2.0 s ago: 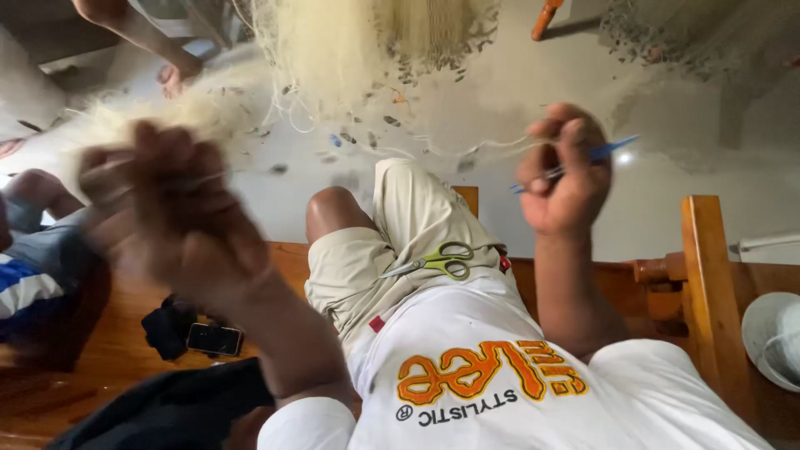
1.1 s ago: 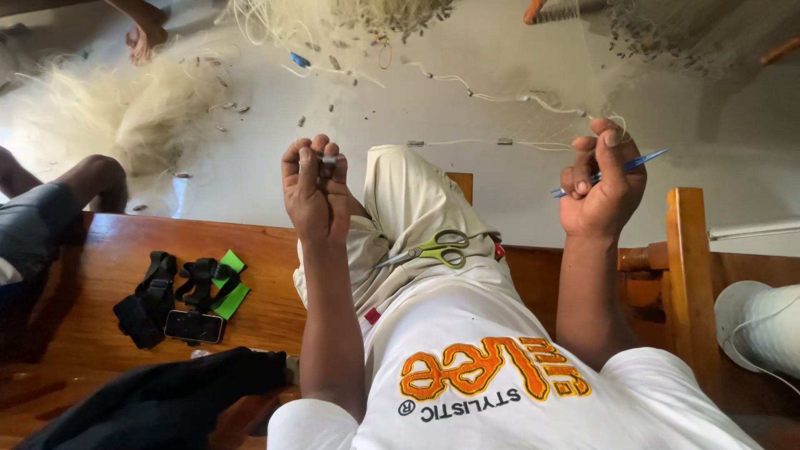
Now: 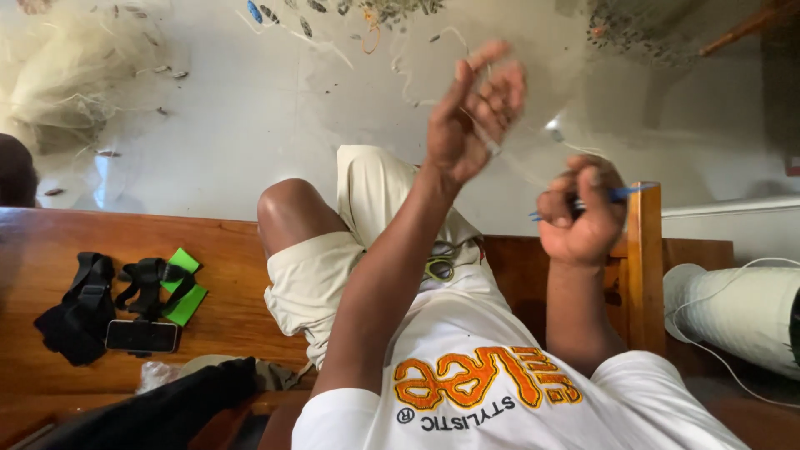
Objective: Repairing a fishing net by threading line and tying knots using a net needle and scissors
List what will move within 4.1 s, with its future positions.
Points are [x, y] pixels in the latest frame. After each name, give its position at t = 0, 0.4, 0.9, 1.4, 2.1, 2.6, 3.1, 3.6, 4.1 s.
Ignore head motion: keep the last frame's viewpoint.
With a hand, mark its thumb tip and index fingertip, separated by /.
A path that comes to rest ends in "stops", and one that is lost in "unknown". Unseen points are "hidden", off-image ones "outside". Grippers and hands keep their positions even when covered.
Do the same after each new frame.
blue net needle: [588, 202] [525, 167] [433, 256] [480, 224] [525, 161] [539, 155] [562, 146] [560, 150] [532, 179]
green-handled scissors: [438, 264] [438, 264] [420, 267] [466, 226] [485, 149] [493, 148] [505, 141] [505, 136] [489, 165]
fishing net with weighted line: [481, 125] [399, 103] [382, 111] [376, 113] [364, 145] [362, 147] [363, 144] [362, 136] [367, 145]
left hand: [463, 67]/[506, 54] [393, 80]/[429, 75] [332, 102]/[363, 125] [407, 141]/[365, 153] [403, 177]/[369, 192] [407, 180]/[372, 195] [414, 180]/[372, 192] [404, 153]/[376, 172] [415, 165]/[388, 178]
right hand: [588, 173]/[572, 163] [508, 149]/[492, 161] [438, 267]/[421, 242] [477, 230]/[474, 203] [522, 154]/[492, 115] [564, 150]/[499, 110] [585, 133]/[512, 97] [529, 147]/[520, 97] [506, 171]/[502, 128]

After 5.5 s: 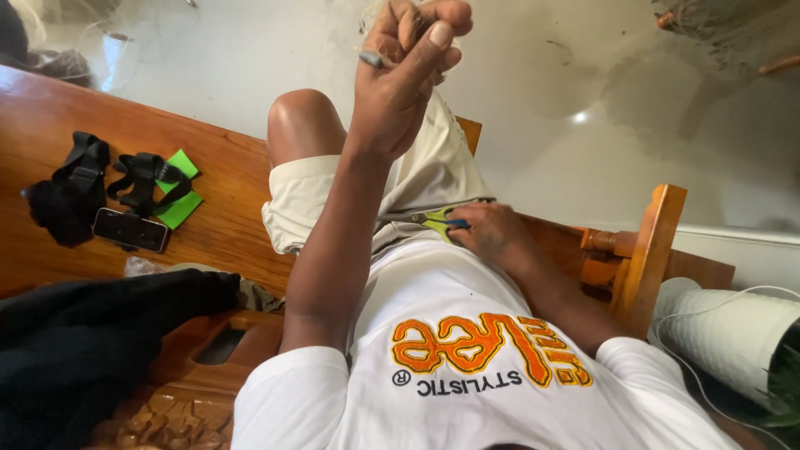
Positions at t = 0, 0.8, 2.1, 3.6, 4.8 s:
blue net needle: [455, 224] [658, 17] [696, 43] [561, 68] [564, 72]
fishing net with weighted line: [394, 31] outside [441, 11] [439, 3] [448, 11]
left hand: [447, 31]/[403, 55] [534, 56]/[484, 56] [507, 58]/[456, 77] [469, 48]/[425, 70] [452, 54]/[433, 47]
right hand: [451, 233]/[449, 220] outside/[604, 32] outside/[671, 28] [516, 62]/[527, 36] [508, 68]/[506, 63]

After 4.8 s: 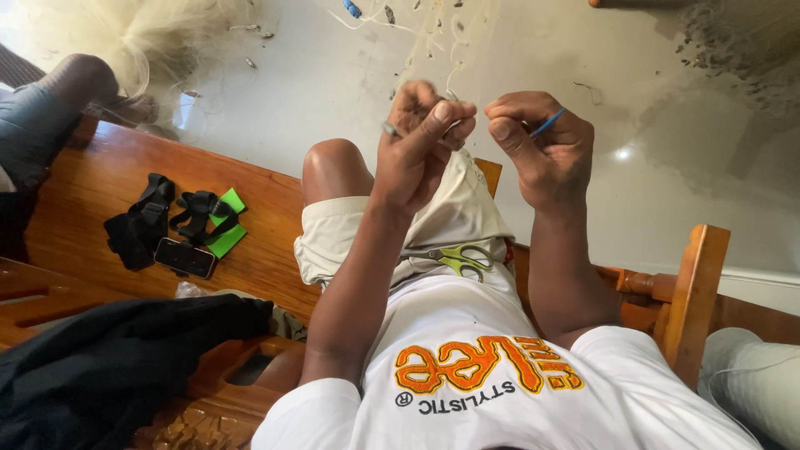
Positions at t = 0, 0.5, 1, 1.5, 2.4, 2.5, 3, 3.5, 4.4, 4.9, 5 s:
blue net needle: [546, 124] [524, 131] [512, 120] [488, 108] [491, 108] [488, 110] [488, 117] [486, 124] [455, 107] [458, 97] [454, 97]
fishing net with weighted line: [444, 77] [434, 59] [429, 61] [416, 57] [419, 61] [414, 63] [411, 69] [408, 73] [404, 69] stops
left hand: [448, 111]/[433, 105] [423, 89]/[433, 81] [402, 98]/[411, 95] [388, 103]/[394, 111] [405, 107]/[416, 115] [428, 115]/[412, 119] [432, 115]/[412, 123] [429, 119]/[410, 127] [422, 119]/[395, 128] [433, 114]/[401, 124] [441, 118]/[409, 122]
right hand: [496, 122]/[496, 117] [473, 130]/[474, 128] [463, 108]/[468, 99] [442, 93]/[442, 85] [446, 92]/[448, 84] [442, 96]/[444, 87] [443, 102]/[444, 95] [437, 114]/[440, 104] [467, 93]/[460, 97] [469, 80]/[467, 78] [465, 81]/[470, 74]

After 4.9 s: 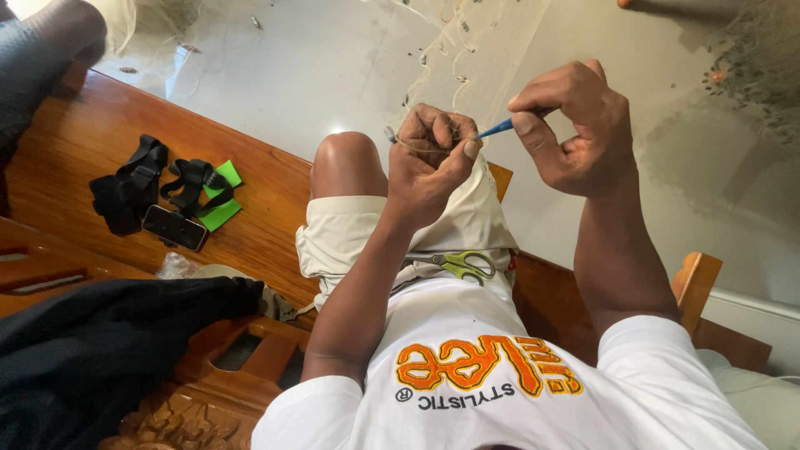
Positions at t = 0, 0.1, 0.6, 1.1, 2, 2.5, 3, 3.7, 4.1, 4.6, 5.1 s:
blue net needle: [502, 126] [500, 128] [507, 121] [485, 201] [596, 150] [504, 121] [500, 127] [503, 129] [512, 134] [563, 148] [500, 158]
fishing net with weighted line: [452, 85] [455, 85] [469, 66] [464, 64] [453, 61] [461, 74] [457, 75] [463, 78] [469, 80] [458, 82] [464, 94]
left hand: [475, 143]/[438, 147] [482, 147]/[447, 145] [497, 138]/[468, 130] [481, 120]/[456, 121] [457, 107]/[427, 114] [475, 121]/[447, 126] [473, 123]/[447, 126] [476, 130]/[451, 134] [485, 130]/[453, 137] [472, 125]/[445, 130] [480, 137]/[451, 141]
right hand: [518, 111]/[516, 107] [515, 113]/[521, 106] [483, 155]/[475, 132] [480, 213]/[475, 200] [641, 127]/[635, 114] [518, 124]/[511, 108] [513, 125]/[509, 115] [512, 125]/[506, 115] [510, 139]/[494, 126] [538, 149]/[535, 138] [491, 143]/[500, 179]

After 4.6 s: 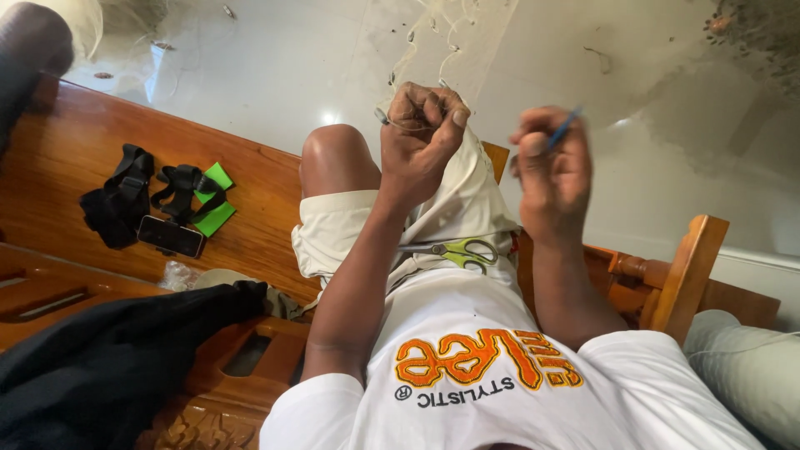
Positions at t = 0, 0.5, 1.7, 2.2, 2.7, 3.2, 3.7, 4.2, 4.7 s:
blue net needle: [559, 132] [493, 144] [471, 112] [471, 125] [515, 199] [512, 156] [531, 180] [545, 184] [504, 163]
fishing net with weighted line: [440, 69] [448, 79] [422, 73] [438, 66] [445, 58] [437, 75] [433, 72] [410, 65] [414, 64]
left hand: [459, 114]/[431, 122] [468, 127]/[438, 134] [441, 166]/[402, 131] [416, 140]/[434, 124] [457, 128]/[427, 122] [456, 133]/[429, 134] [461, 120]/[418, 132] [411, 115]/[390, 120] [400, 105]/[386, 115]
right hand: [531, 136]/[528, 123] [482, 129]/[494, 165] [485, 112]/[485, 98] [481, 121]/[476, 110] [553, 216]/[531, 245] [470, 153]/[474, 167] [490, 173]/[476, 179] [526, 178]/[499, 149] [488, 175]/[483, 137]

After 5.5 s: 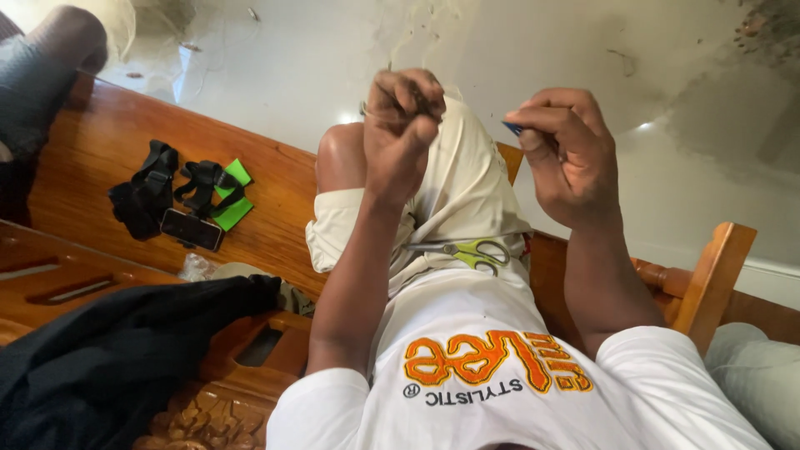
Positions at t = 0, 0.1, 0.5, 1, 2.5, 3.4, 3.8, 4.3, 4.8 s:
blue net needle: [515, 129] [500, 114] [464, 111] [465, 133] [665, 263] [484, 124] [521, 82] [507, 160] [497, 215]
fishing net with weighted line: [431, 56] [438, 60] [436, 66] [448, 73] [449, 77] [455, 86] [466, 78] [464, 65] [432, 62]
left hand: [431, 126]/[405, 109] [435, 144]/[411, 113] [414, 136]/[412, 123] [416, 137]/[446, 135] [457, 116]/[423, 124] [456, 141]/[433, 141] [493, 139]/[468, 138] [468, 122]/[438, 116] [467, 128]/[413, 112]
right hand: [529, 131]/[512, 120] [516, 111]/[504, 100] [476, 107]/[473, 103] [461, 151]/[472, 108] [617, 255]/[586, 236] [494, 135]/[486, 126] [517, 98]/[516, 82] [660, 155]/[669, 158] [509, 237]/[475, 203]

